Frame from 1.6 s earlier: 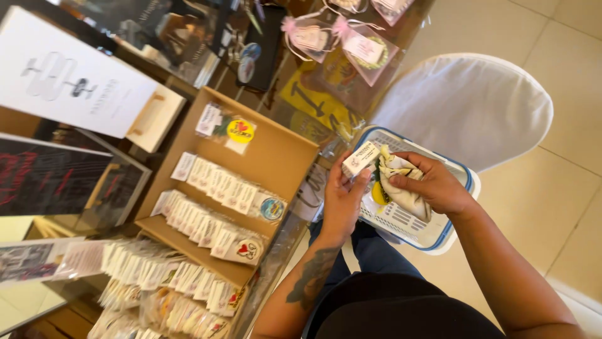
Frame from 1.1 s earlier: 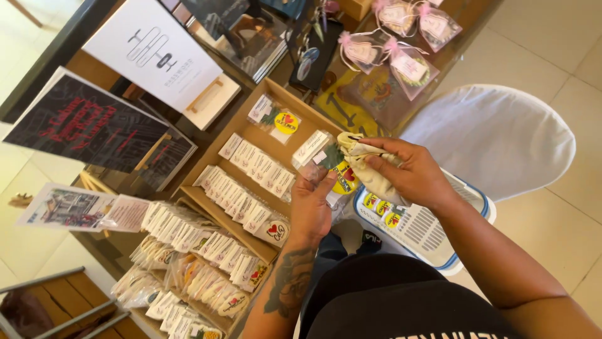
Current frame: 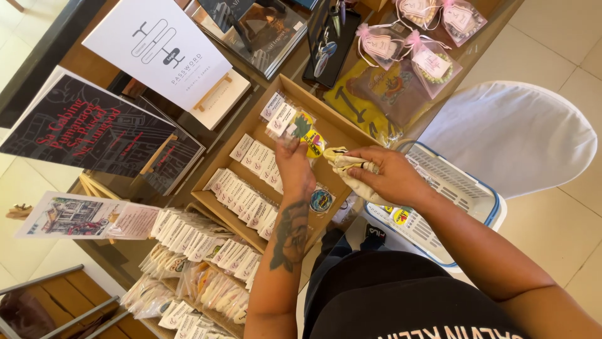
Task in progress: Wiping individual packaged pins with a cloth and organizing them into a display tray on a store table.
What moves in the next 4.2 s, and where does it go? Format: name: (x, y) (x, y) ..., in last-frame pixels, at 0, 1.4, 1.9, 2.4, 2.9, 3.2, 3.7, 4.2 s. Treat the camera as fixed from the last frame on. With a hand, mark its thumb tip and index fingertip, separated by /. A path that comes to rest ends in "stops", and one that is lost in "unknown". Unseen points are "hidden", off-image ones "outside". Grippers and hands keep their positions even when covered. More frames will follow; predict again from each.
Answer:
cream wiping cloth: (356, 175) (326, 161) (325, 158) (323, 156) (341, 157) (394, 150) (480, 189) (422, 212)
packaged yellow pin: (299, 132) (302, 121) (307, 120) (307, 119) (298, 108) stops
packaged yellow pin: hidden hidden hidden hidden hidden hidden (450, 163) (398, 184)
left hand: (304, 143)/(287, 130) (306, 136)/(275, 126) (303, 132)/(270, 119) (309, 143)/(283, 130) (336, 149)/(329, 127) (386, 146)/(379, 127) (448, 175)/(450, 165) (400, 196)/(395, 193)
right hand: (350, 174)/(346, 158) (331, 157)/(322, 141) (335, 160)/(326, 140) (331, 156)/(321, 137) (343, 143)/(328, 125) (390, 166)/(386, 128) (480, 187)/(478, 174) (424, 207)/(427, 201)

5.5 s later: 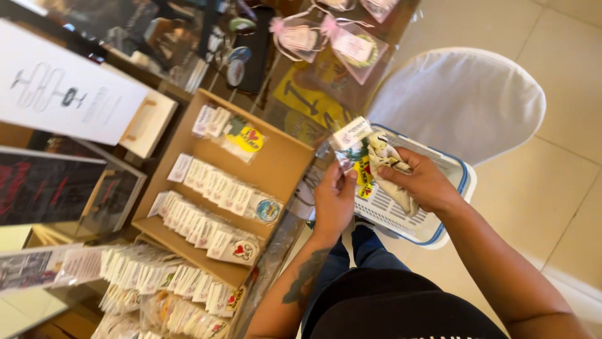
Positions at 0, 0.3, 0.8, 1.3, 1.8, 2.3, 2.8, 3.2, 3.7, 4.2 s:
cream wiping cloth: (391, 171) (315, 167) (275, 171) (278, 165) (266, 166) (324, 163) (430, 175) (404, 194) (393, 198) (396, 195)
packaged yellow pin: (357, 156) (283, 146) (261, 147) (262, 147) (258, 145) (252, 139) stops
packaged yellow pin: (391, 180) (391, 180) (391, 180) (391, 180) (391, 180) (391, 180) (391, 180) (391, 180) (379, 183) (384, 178)
left hand: (353, 174)/(351, 159) (283, 179)/(277, 170) (260, 172)/(251, 163) (260, 175)/(236, 161) (266, 172)/(232, 158) (322, 169)/(316, 144) (399, 171)/(399, 158) (377, 187)/(370, 179) (372, 192)/(368, 189) (381, 190)/(376, 185)
right hand: (376, 174)/(379, 155) (310, 174)/(307, 152) (280, 173)/(266, 149) (284, 177)/(274, 167) (276, 176)/(263, 161) (332, 172)/(315, 151) (431, 173)/(429, 164) (404, 190)/(403, 184) (391, 192)/(391, 189) (392, 189)/(393, 186)

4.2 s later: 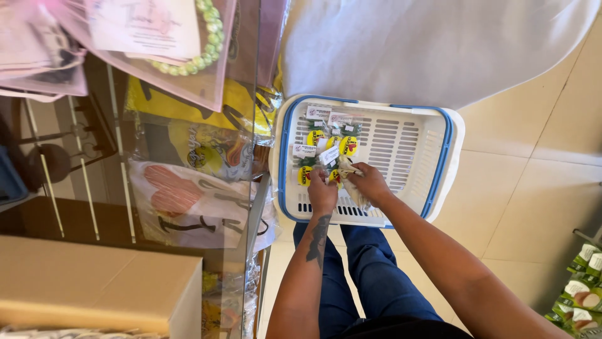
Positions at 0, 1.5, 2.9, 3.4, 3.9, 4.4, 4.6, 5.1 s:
cream wiping cloth: (352, 183) outside outside (318, 237) (330, 183) (328, 177) stops
packaged yellow pin: (331, 164) outside (107, 270) stops
left hand: (332, 179)/(325, 173) outside outside (302, 252)/(286, 228) (311, 180)/(295, 171) (312, 170)/(302, 168) (309, 168)/(297, 166) (316, 186)/(312, 179)
right hand: (344, 178)/(346, 169) outside outside (316, 232)/(314, 208) (328, 182)/(328, 173) (322, 175)/(320, 166) (323, 174)/(321, 165) (323, 186)/(326, 171)

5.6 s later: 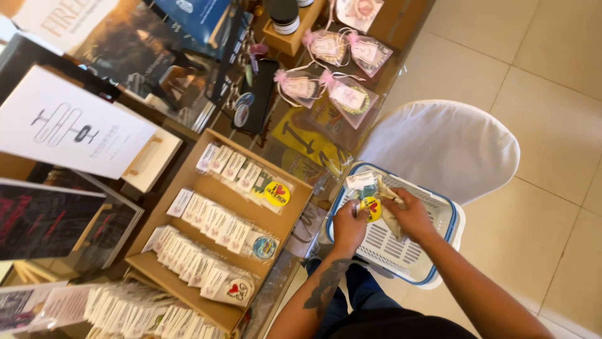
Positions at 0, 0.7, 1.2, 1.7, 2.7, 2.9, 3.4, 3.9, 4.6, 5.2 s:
cream wiping cloth: (390, 209) (296, 211) (289, 206) (285, 206) (387, 187) (386, 197) (387, 204) (383, 205) (380, 208) (387, 199)
packaged yellow pin: (367, 197) (266, 190) (275, 193) (268, 196) (273, 186) stops
left hand: (364, 211)/(361, 206) (264, 219)/(260, 211) (274, 218)/(268, 209) (269, 228)/(243, 214) (377, 193)/(372, 176) (376, 201)/(371, 191) (362, 194)/(353, 183) (363, 196)/(358, 192) (360, 189)/(359, 190) (374, 200)/(365, 189)
right hand: (383, 203)/(383, 194) (296, 208)/(285, 193) (290, 203)/(278, 191) (286, 207)/(274, 194) (385, 183)/(382, 175) (384, 191)/(381, 185) (383, 199)/(382, 194) (379, 200)/(379, 195) (378, 203)/(377, 199) (385, 201)/(386, 193)

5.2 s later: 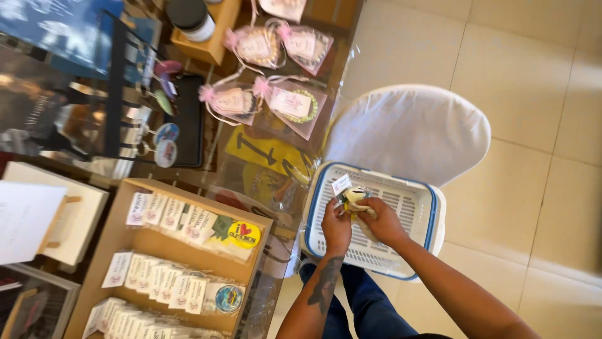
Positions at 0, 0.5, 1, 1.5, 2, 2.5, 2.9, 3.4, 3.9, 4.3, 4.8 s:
cream wiping cloth: (360, 209) (377, 228) (302, 271) (238, 284) (233, 282) (228, 282) (230, 271) (310, 255) (403, 205) (393, 203) (387, 209)
packaged yellow pin: (344, 192) (349, 219) (289, 244) (236, 231) (246, 228) (240, 229) stops
left hand: (347, 211)/(336, 199) (345, 245)/(332, 226) (275, 302)/(269, 289) (224, 268)/(220, 265) (228, 270)/(224, 266) (217, 282)/(180, 273) (222, 290)/(180, 271) (301, 265)/(280, 240) (364, 213)/(360, 202) (369, 202)/(361, 192) (363, 199)/(359, 191)
right hand: (358, 213)/(358, 202) (374, 230)/(367, 209) (297, 286)/(295, 276) (231, 287)/(216, 274) (228, 286)/(214, 274) (228, 291)/(212, 284) (236, 284)/(221, 277) (302, 252)/(289, 238) (400, 200)/(398, 190) (390, 196)/(391, 191) (381, 202)/(382, 197)

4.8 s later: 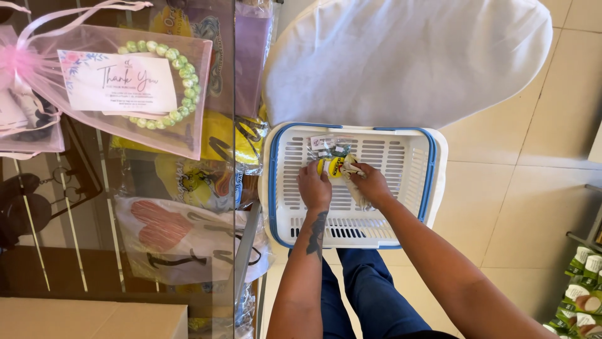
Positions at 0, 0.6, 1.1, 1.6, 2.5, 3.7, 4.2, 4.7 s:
cream wiping cloth: (357, 183) (346, 194) (348, 278) outside outside (355, 267) (357, 186) (354, 187)
packaged yellow pin: (337, 159) (325, 165) (301, 238) outside outside outside hidden hidden
packaged yellow pin: (322, 153) (322, 153) (322, 153) (322, 153) (322, 153) (322, 153) (322, 153) (338, 163)
left hand: (325, 173)/(318, 162) (331, 188)/(326, 180) (300, 286)/(291, 268) outside outside (330, 267)/(316, 246) (329, 180)/(318, 167) (340, 178)/(334, 177)
right hand: (348, 176)/(349, 166) (344, 192)/(339, 180) (334, 269)/(322, 235) outside outside (349, 264)/(344, 247) (350, 177)/(351, 168) (347, 181)/(348, 171)

